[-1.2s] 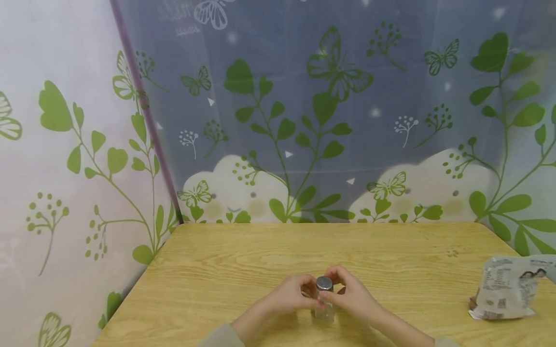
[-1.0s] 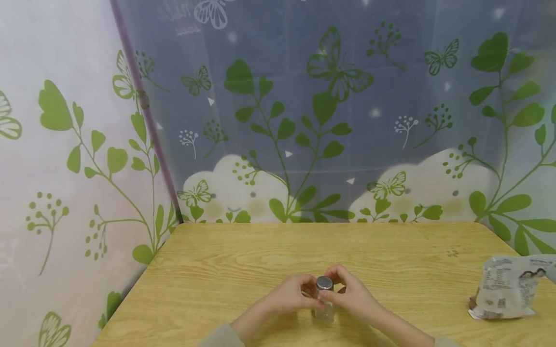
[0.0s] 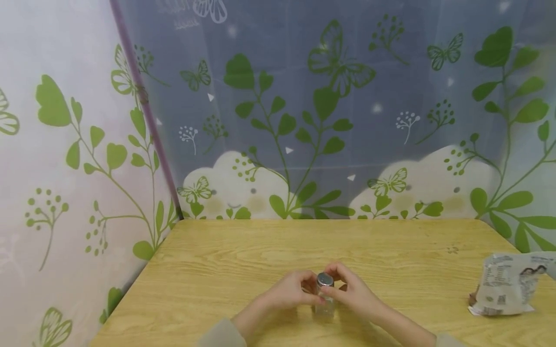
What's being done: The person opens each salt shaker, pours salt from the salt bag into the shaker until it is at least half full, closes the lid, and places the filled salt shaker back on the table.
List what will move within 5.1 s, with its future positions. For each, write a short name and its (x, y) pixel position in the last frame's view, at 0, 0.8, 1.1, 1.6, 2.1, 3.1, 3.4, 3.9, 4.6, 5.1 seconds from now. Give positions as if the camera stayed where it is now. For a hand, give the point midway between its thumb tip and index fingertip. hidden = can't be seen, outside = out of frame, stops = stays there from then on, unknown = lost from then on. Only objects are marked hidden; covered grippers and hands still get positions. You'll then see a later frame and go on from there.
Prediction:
silver metal shaker lid: (325, 280) (326, 280) (326, 280) (327, 279) (327, 277) (346, 279) (345, 290) (347, 303) stops
right hand: (320, 275) (320, 277) (320, 275) (320, 275) (321, 273) (339, 274) (336, 288) (338, 300) stops

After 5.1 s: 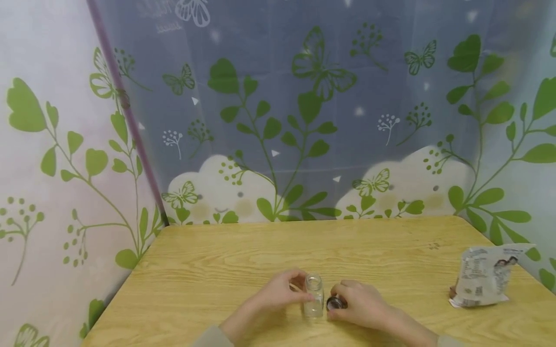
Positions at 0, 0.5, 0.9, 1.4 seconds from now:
left hand: (311, 283) (312, 262) (321, 250) (340, 242)
right hand: (327, 300) (331, 282) (339, 263) (366, 239)

